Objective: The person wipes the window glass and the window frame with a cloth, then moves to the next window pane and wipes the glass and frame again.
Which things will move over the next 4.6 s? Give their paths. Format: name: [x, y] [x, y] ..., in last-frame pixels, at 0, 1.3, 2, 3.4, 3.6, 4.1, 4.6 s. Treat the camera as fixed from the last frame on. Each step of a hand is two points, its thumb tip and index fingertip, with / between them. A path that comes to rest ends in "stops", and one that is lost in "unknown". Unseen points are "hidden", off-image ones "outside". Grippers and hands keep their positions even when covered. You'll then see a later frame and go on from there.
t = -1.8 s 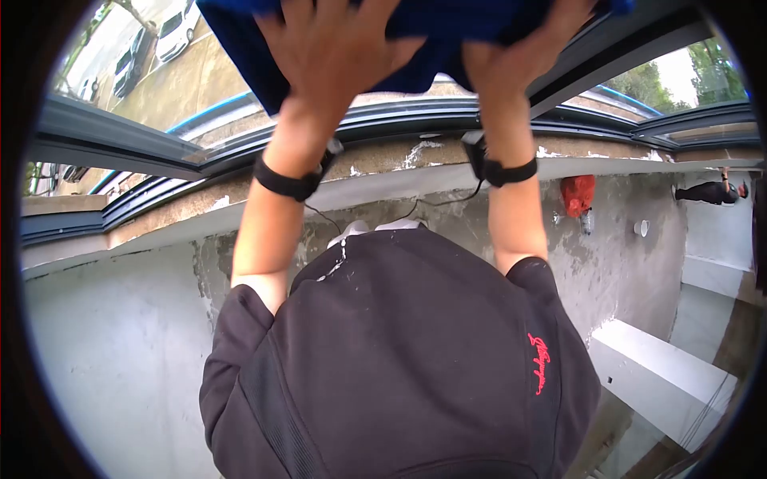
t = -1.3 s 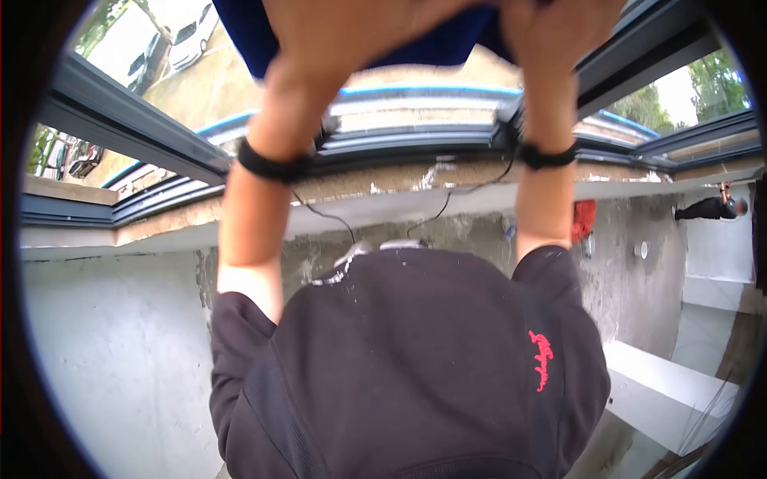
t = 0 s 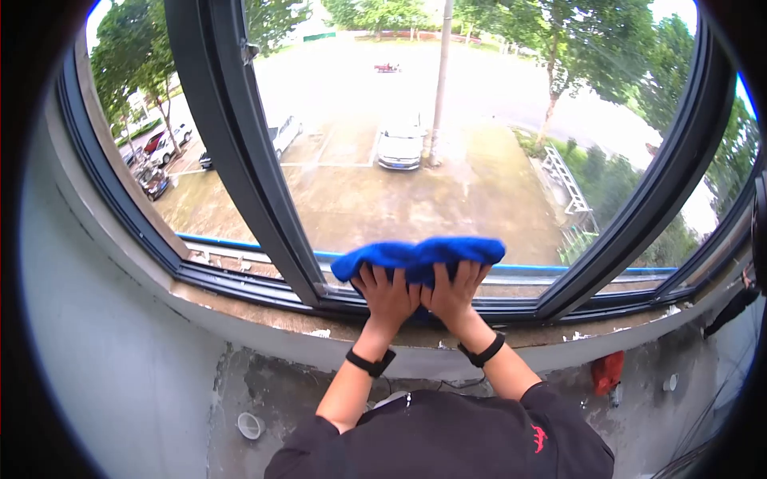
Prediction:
blue cloth: [417, 260] [582, 209] [466, 265] [406, 307] [475, 290] [494, 306] [570, 194]
left hand: [417, 281]/[397, 256] [575, 229]/[573, 193] [456, 280]/[455, 268] [388, 320]/[389, 307] [457, 302]/[473, 293] [480, 319]/[498, 305] [562, 217]/[575, 176]
right hand: [423, 279]/[432, 259] [593, 225]/[615, 198] [474, 283]/[493, 259] [438, 329]/[432, 314] [491, 318]/[503, 299] [509, 324]/[519, 314] [584, 236]/[607, 198]

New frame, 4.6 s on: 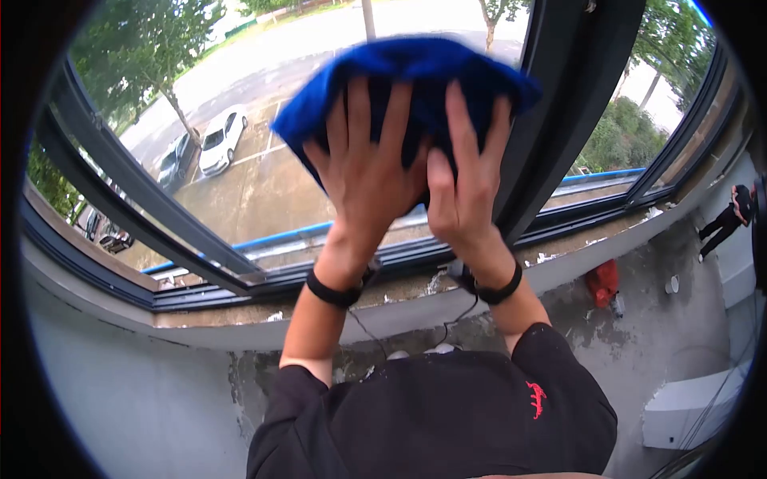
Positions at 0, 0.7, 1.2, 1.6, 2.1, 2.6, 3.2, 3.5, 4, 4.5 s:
blue cloth: [405, 108] [387, 236] [368, 128] [408, 237] [419, 57] [390, 229] [206, 124] [263, 212] [200, 196] [229, 228]
left hand: [420, 136]/[406, 84] [372, 250]/[371, 236] [356, 157]/[351, 123] [401, 250]/[401, 242] [430, 86]/[418, 41] [389, 243]/[381, 227] [222, 156]/[190, 132] [272, 228]/[256, 212] [218, 215]/[195, 195] [240, 243]/[220, 228]
right hand: [442, 151]/[452, 94] [393, 245]/[395, 231] [380, 143]/[385, 109] [417, 245]/[423, 227] [445, 81]/[466, 42] [396, 240]/[401, 223] [215, 160]/[204, 123] [263, 238]/[263, 212] [204, 225]/[194, 202] [229, 251]/[225, 234]

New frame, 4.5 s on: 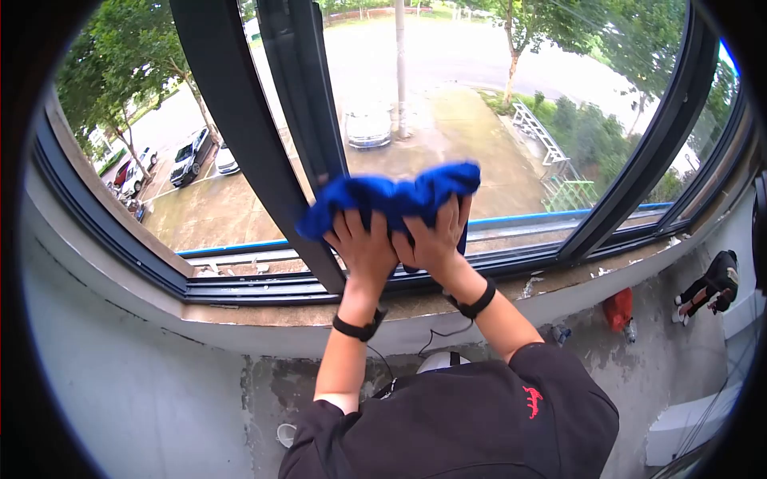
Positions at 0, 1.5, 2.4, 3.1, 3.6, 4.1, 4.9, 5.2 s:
blue cloth: [393, 204] [405, 252] [424, 208] [410, 134] [414, 228] [405, 258] [292, 285] [298, 310]
dark-framed sliding window pane: [461, 84] [461, 84] [461, 84] [461, 84] [461, 84] [465, 64] [314, 125] [271, 133]
left hand: [394, 223]/[375, 203] [406, 270]/[395, 252] [421, 237]/[411, 205] [403, 158]/[389, 113] [424, 254]/[402, 230] [394, 275]/[391, 258] [297, 279]/[265, 265] [324, 309]/[294, 288]
right hand: [393, 229]/[396, 208] [415, 272]/[416, 261] [440, 227]/[442, 211] [452, 142]/[437, 118] [432, 246]/[430, 230] [561, 242]/[592, 236] [531, 239]/[524, 234] [469, 253]/[466, 240]

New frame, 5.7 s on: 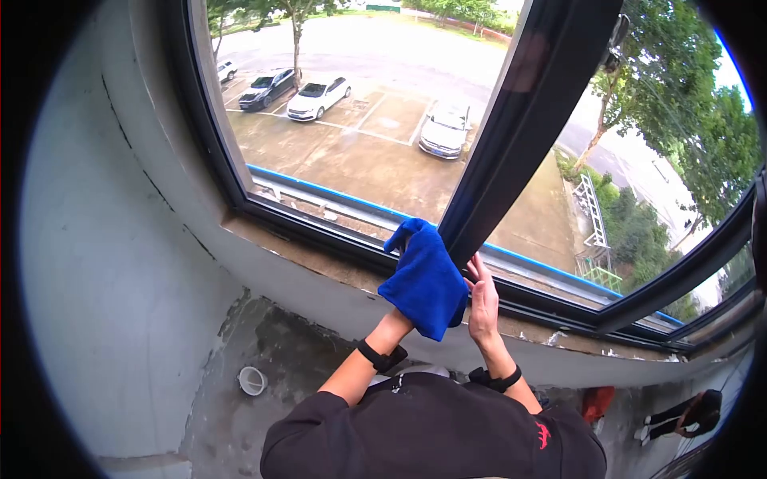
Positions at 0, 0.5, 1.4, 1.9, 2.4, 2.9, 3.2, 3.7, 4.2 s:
blue cloth: [423, 278] [427, 254] [457, 264] [544, 251] [614, 265] [621, 272] [613, 272] [647, 225] [624, 224]
dark-framed sliding window pane: [366, 78] outside stops
left hand: [446, 298]/[432, 261] [445, 250]/[414, 227] [490, 279]/[483, 251] [567, 273]/[576, 246] [609, 279]/[623, 258] [612, 292]/[624, 271] [596, 282]/[607, 270] [627, 238]/[635, 214] [604, 234]/[607, 207]
right hand: [483, 282]/[480, 254] [578, 290]/[590, 282] [591, 310]/[601, 302] [587, 315]/[588, 305] [605, 299]/[604, 294] [621, 287]/[634, 281] [611, 289]/[637, 279] [649, 249]/[671, 225] [631, 246]/[651, 229]

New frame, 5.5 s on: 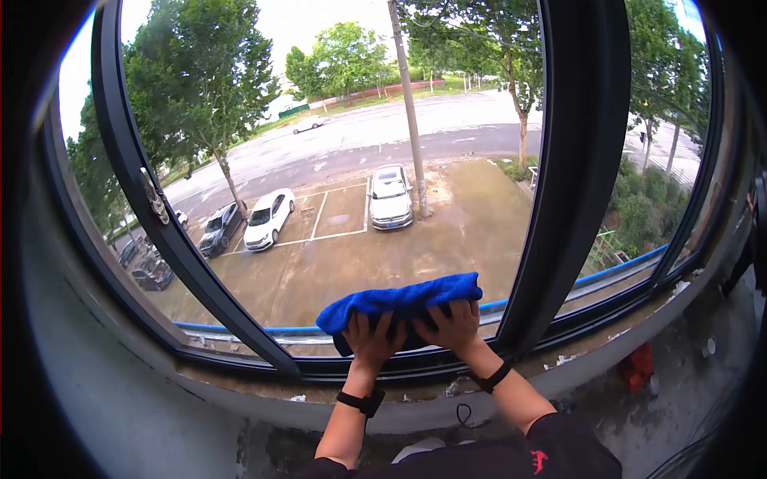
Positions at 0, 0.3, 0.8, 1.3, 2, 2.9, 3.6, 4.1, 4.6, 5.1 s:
blue cloth: [401, 307] [389, 250] [383, 206] [424, 307] [416, 186] [434, 312] [413, 259] [433, 315] [433, 207] [445, 315]
left hand: [399, 322]/[388, 308] [391, 268]/[374, 241] [384, 224]/[362, 187] [423, 318]/[411, 300] [414, 192]/[402, 147] [432, 323]/[422, 309] [412, 273]/[397, 247] [432, 322]/[421, 305] [433, 210]/[423, 171] [440, 324]/[433, 311]
right hand: [417, 317]/[425, 302] [409, 263]/[417, 231] [407, 216]/[414, 169] [437, 313]/[449, 294] [435, 185]/[441, 142] [444, 316]/[449, 304] [423, 268]/[424, 241] [445, 315]/[448, 304] [448, 205]/[460, 166] [451, 318]/[460, 302]

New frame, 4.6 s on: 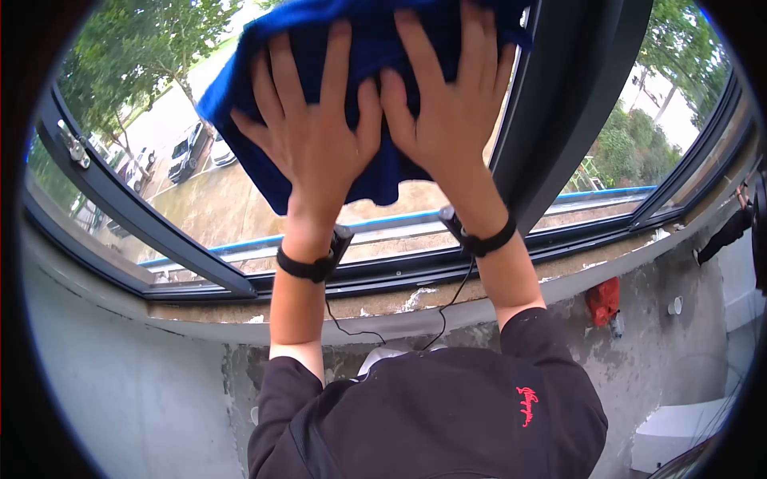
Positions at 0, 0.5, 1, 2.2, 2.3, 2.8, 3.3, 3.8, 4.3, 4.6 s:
blue cloth: [366, 78] [400, 220] [381, 103] [372, 127] [378, 157] [389, 238] [372, 151] [398, 239] [392, 133] [401, 223]
left hand: [368, 82]/[350, 30] [394, 230]/[386, 214] [390, 124]/[383, 77] [382, 149]/[370, 110] [383, 168]/[373, 135] [388, 248]/[382, 242] [383, 170]/[378, 137] [391, 252]/[393, 241] [396, 153]/[392, 121] [399, 230]/[401, 216]
right hand: [388, 75]/[403, 20] [407, 224]/[416, 205] [404, 114]/[422, 68] [401, 141]/[415, 104] [401, 164]/[414, 132] [395, 243]/[399, 225] [405, 155]/[415, 121] [404, 244]/[413, 225] [414, 144]/[433, 112] [409, 224]/[421, 204]

